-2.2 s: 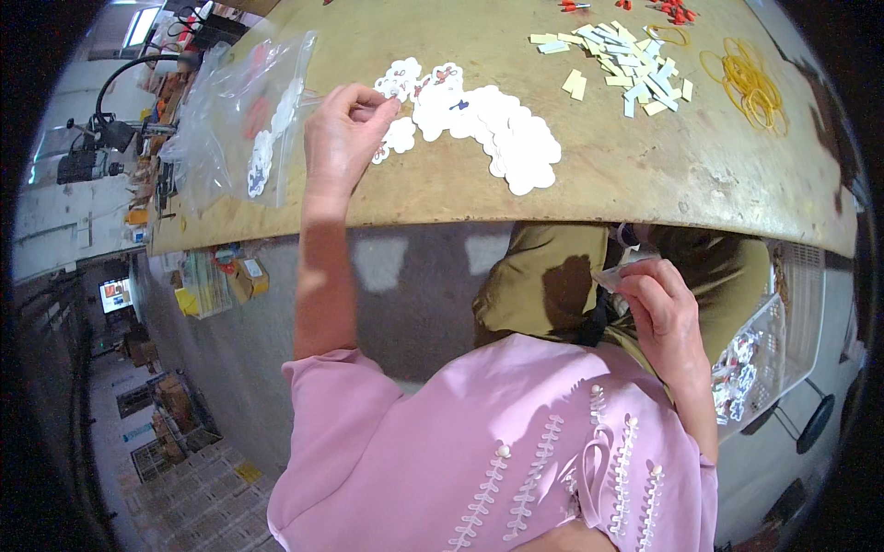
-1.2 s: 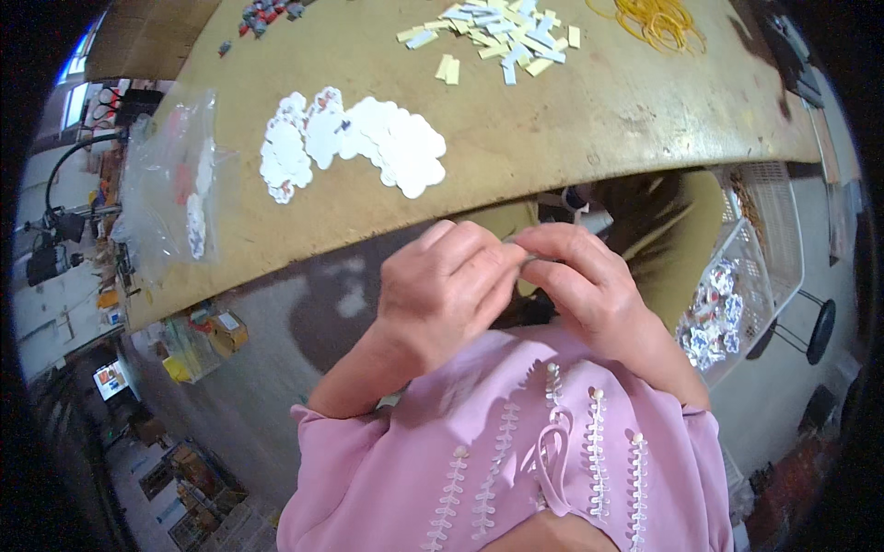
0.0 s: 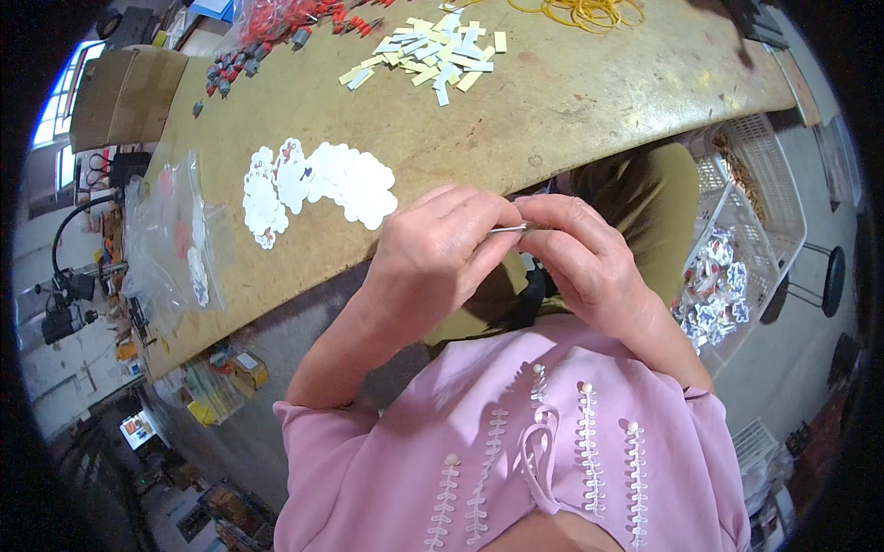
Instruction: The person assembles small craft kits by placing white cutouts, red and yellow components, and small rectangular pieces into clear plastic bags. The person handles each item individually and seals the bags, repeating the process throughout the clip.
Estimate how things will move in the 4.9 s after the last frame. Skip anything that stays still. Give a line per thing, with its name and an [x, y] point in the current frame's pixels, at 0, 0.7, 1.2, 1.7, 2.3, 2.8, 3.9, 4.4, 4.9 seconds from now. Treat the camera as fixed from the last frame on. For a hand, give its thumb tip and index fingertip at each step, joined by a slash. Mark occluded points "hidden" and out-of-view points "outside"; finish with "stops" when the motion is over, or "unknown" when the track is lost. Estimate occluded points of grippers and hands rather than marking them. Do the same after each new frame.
small clear zip bag: [525, 229] [520, 226] [525, 228] [525, 214] [534, 223] [530, 224] [562, 212] [526, 226] [526, 231]
small red component: hidden hidden [346, 12] [437, 80] [526, 219] hidden hidden hidden hidden
yellow rubber band: outside outside outside outside outside outside [562, 186] [531, 227] hidden
left hand: [504, 233]/[506, 215] [416, 103]/[425, 79] [346, 20]/[334, 20] [429, 94]/[429, 85] [518, 234]/[516, 215] [466, 35]/[456, 15] [552, 211]/[554, 189] [505, 259]/[515, 237] [508, 266]/[521, 229]
right hand: [531, 257]/[528, 237] [547, 252]/[537, 236] [550, 247]/[544, 236] [547, 240]/[544, 224] [530, 256]/[526, 237] [544, 252]/[543, 240] [553, 239]/[556, 223] [546, 253]/[540, 242] [545, 251]/[543, 240]

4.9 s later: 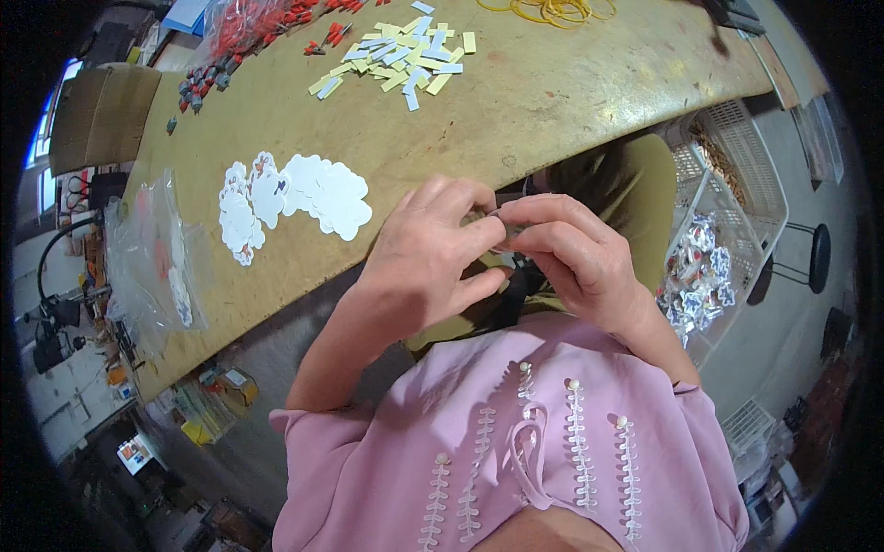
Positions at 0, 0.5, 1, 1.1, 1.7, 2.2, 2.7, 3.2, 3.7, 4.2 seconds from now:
small clear zip bag: [503, 232] [505, 233] [522, 229] [516, 236] [549, 242] hidden hidden hidden hidden hidden
small clear zip bag: hidden hidden hidden hidden hidden [163, 269] [163, 269] [163, 269] [170, 265] [97, 395]
left hand: [487, 268]/[497, 230] [489, 242]/[491, 230] [488, 243]/[483, 245] [487, 245]/[481, 244] [523, 253]/[515, 254] [213, 235]/[198, 236] [228, 234]/[208, 217] [200, 229]/[180, 228] [226, 234]/[214, 235] [238, 256]/[224, 243]
right hand: [523, 251]/[520, 240] [529, 244]/[528, 234] [541, 232]/[535, 204] [548, 223]/[541, 210] [584, 228]/[577, 223] [728, 228]/[730, 225] [646, 186]/[644, 174] [627, 194]/[627, 182] [616, 202]/[612, 191] [484, 255]/[466, 202]

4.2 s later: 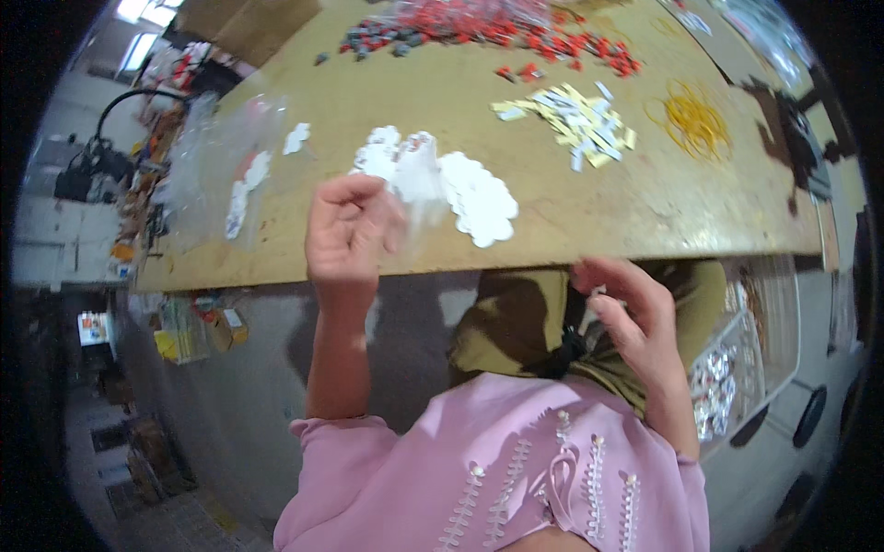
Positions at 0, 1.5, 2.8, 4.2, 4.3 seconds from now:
small clear zip bag: [412, 214] [586, 274] [565, 327] [551, 312] [555, 311]
white paper cutout: hidden [493, 225] [502, 244] hidden hidden
left hand: [380, 204]/[371, 185] [578, 316]/[571, 307] [487, 273]/[485, 231] [529, 325]/[537, 312] [534, 323]/[541, 309]
right hand: [583, 306]/[587, 259] [592, 294]/[591, 307] [587, 346]/[576, 332] [564, 340]/[554, 325] [567, 337]/[557, 321]

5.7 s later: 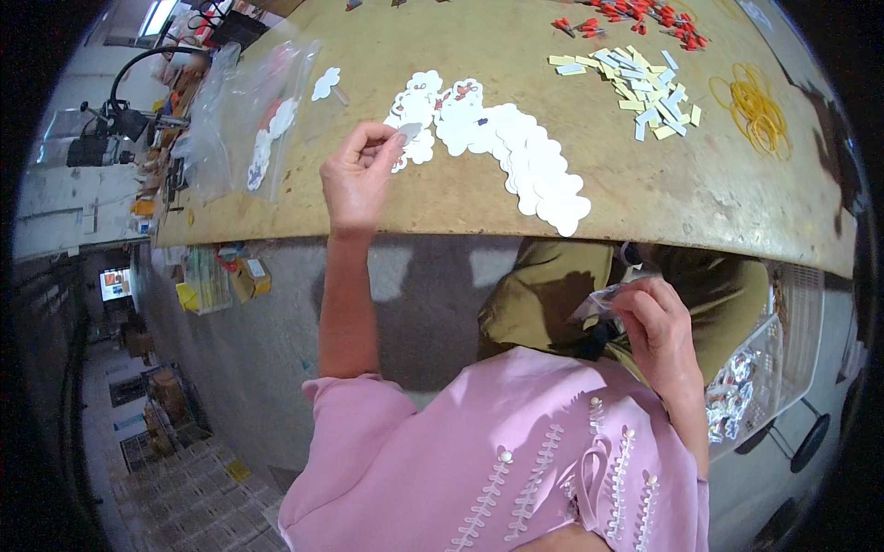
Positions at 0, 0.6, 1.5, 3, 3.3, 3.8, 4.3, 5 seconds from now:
small clear zip bag: [602, 301] [598, 298] [601, 296] [599, 299] [603, 296] [604, 279] [622, 284] [624, 284]
white paper cutout: [406, 134] [438, 164] [449, 182] [431, 215] [442, 212] [601, 292] hidden hidden
white cutout with orange print: hidden [444, 162] [457, 184] [463, 194] stops
left hand: [400, 141]/[395, 133] [432, 179]/[433, 164] [449, 187]/[452, 168] [443, 234]/[452, 205] [438, 217]/[447, 202] [563, 293]/[572, 286] [525, 241]/[536, 203] [438, 2]/outside
right hand: [622, 313]/[621, 305] [619, 311]/[618, 302] [620, 310]/[620, 302] [615, 312]/[618, 303] [619, 312]/[620, 304] [609, 321]/[616, 299] [627, 313]/[629, 297] [634, 312]/[637, 298]

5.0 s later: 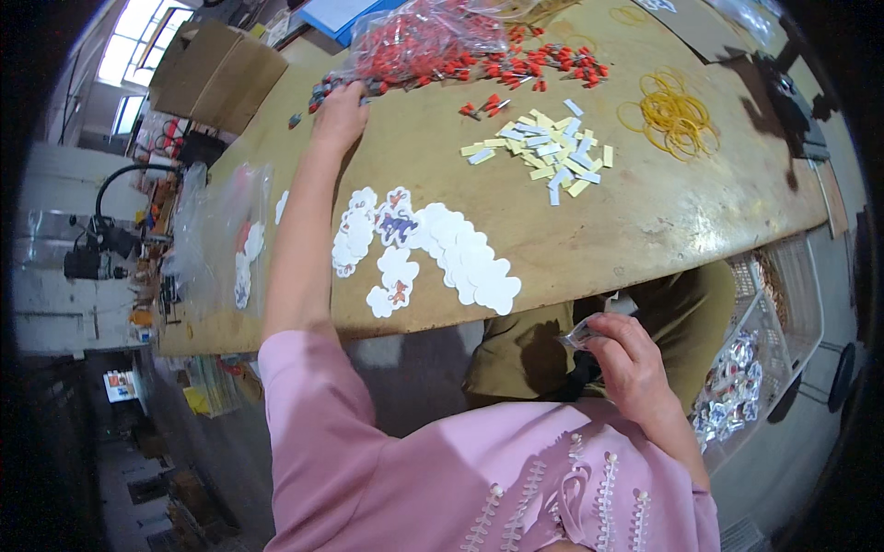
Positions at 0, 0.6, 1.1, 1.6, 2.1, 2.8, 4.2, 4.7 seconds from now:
small clear zip bag: [580, 333] [599, 315] [601, 323] [576, 331] [580, 328] [595, 322] [630, 311] [595, 325]
grey and red component: [355, 91] [468, 132] [579, 322] hidden hidden hidden hidden hidden
small yellow rectangular piece: [481, 156] [481, 156] [481, 156] [481, 156] [489, 182] [554, 241] hidden hidden
yellow rubber band: hidden hidden hidden hidden hidden hidden [661, 216] [594, 309]
left hand: [368, 103]/[366, 94] [488, 142]/[487, 139] [578, 327]/[599, 299] [481, 179]/[476, 172] [480, 187]/[473, 179] [545, 257]/[546, 234] [646, 234]/[643, 222] [563, 349]/[576, 346]
right hand: [597, 355]/[594, 342] [609, 345]/[612, 327] [593, 355]/[599, 336] [589, 357]/[588, 341] [594, 354]/[595, 338] [603, 350]/[610, 334] [633, 339]/[638, 326] [603, 365]/[602, 349]

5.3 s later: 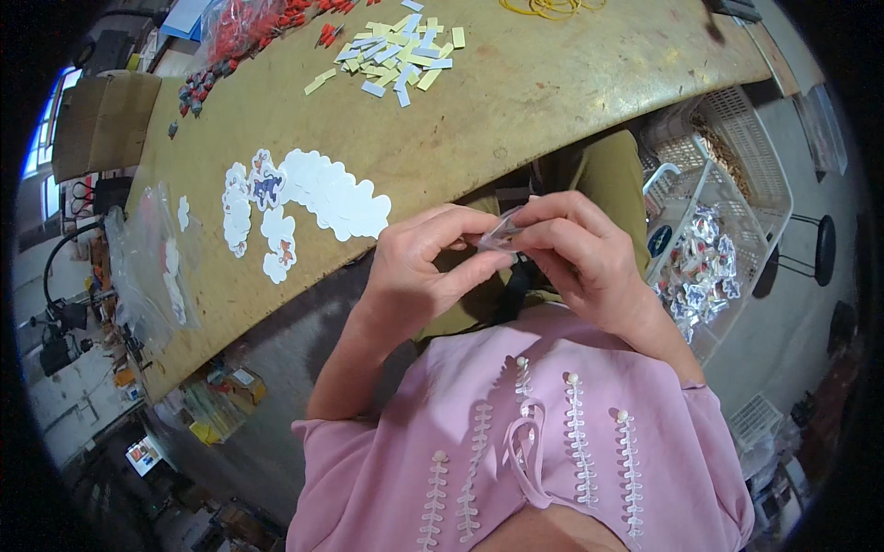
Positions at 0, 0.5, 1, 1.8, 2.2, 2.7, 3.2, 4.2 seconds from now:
small clear zip bag: [500, 233] [518, 238] [505, 241] hidden hidden hidden hidden hidden
small clear zip bag: hidden hidden hidden [176, 249] [195, 230] [211, 215] [195, 217] [528, 248]
left hand: [493, 262]/[493, 228] [490, 237]/[493, 236] [504, 238]/[500, 227] [347, 236]/[340, 239] [205, 237]/[199, 236] [213, 224]/[206, 226] [216, 210]/[196, 202] [494, 267]/[511, 251]
right hand: [527, 250]/[526, 238] [532, 237]/[529, 221] [534, 226]/[529, 222] [734, 209]/[736, 204] [650, 169]/[648, 160] [540, 218]/[528, 210] [517, 238]/[508, 232] [534, 247]/[525, 261]

